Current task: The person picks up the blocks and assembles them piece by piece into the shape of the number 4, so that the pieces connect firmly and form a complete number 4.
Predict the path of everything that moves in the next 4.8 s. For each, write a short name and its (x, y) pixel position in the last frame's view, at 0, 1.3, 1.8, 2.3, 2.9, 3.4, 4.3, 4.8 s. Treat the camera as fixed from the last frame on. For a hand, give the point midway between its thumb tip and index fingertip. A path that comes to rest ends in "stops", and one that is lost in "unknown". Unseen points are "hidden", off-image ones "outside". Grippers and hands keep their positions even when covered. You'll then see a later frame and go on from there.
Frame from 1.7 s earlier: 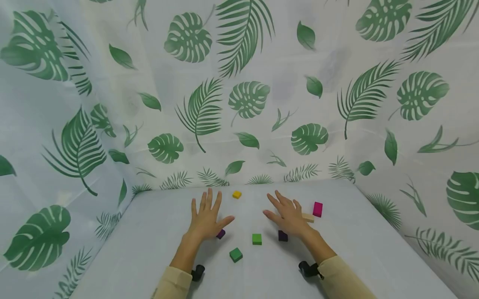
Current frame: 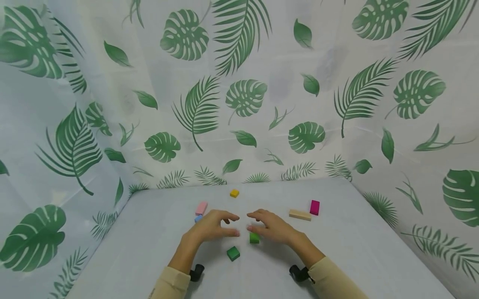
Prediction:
dark green square block: (234, 253) (234, 253) (234, 254) (234, 253) (235, 253) (237, 251) (243, 249) (246, 250)
left hand: (247, 225) (245, 244) (244, 251) (242, 251) (241, 251) (243, 250) (250, 248) (253, 249)
right hand: (255, 221) (261, 236) stops

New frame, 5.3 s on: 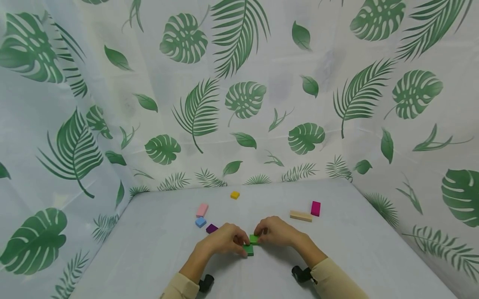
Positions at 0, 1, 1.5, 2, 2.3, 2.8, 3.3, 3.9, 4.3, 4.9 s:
right hand: (264, 238) (265, 238) (264, 238) (265, 239) (264, 240) (264, 241) (264, 240) (266, 238) (271, 231) (278, 231)

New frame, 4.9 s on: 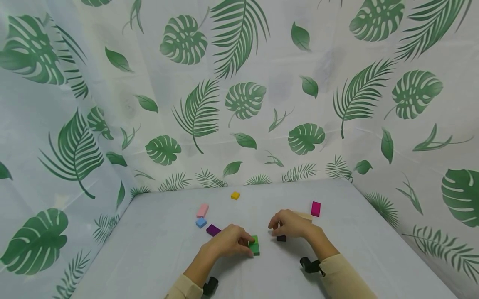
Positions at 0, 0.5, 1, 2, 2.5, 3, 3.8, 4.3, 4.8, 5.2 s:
dark purple square block: (281, 238) (281, 238) (281, 236) (280, 236) (280, 236) (274, 235) (270, 233) (265, 230) (261, 230) (260, 230)
right hand: (278, 231) (283, 231) (288, 233) (288, 236) (288, 236) (281, 234) (277, 232) (271, 229) (269, 228) (268, 228)

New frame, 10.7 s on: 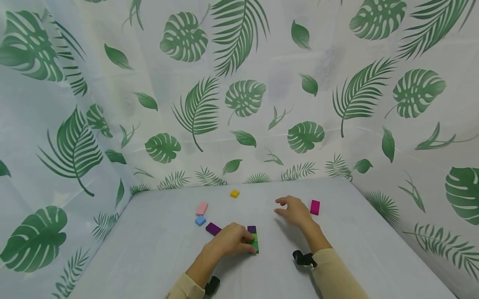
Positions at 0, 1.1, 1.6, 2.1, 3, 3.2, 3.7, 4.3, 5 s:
long natural wood block: (300, 215) (300, 215) (300, 215) (299, 214) (297, 215) (295, 215) (292, 216) (286, 216) (280, 216)
right hand: (283, 206) (296, 207) (300, 210) (305, 212) (304, 213) (303, 213) (299, 214) (292, 215) (286, 214)

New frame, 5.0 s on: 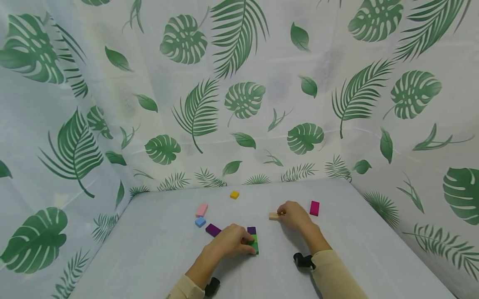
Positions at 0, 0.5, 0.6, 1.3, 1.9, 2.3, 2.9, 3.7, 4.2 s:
long natural wood block: (279, 217) (275, 216) (273, 217) (269, 218) (265, 220) (263, 221) (261, 222) stops
right hand: (286, 215) (282, 216) (281, 216) (276, 217) (273, 219) (271, 220) (268, 221) stops

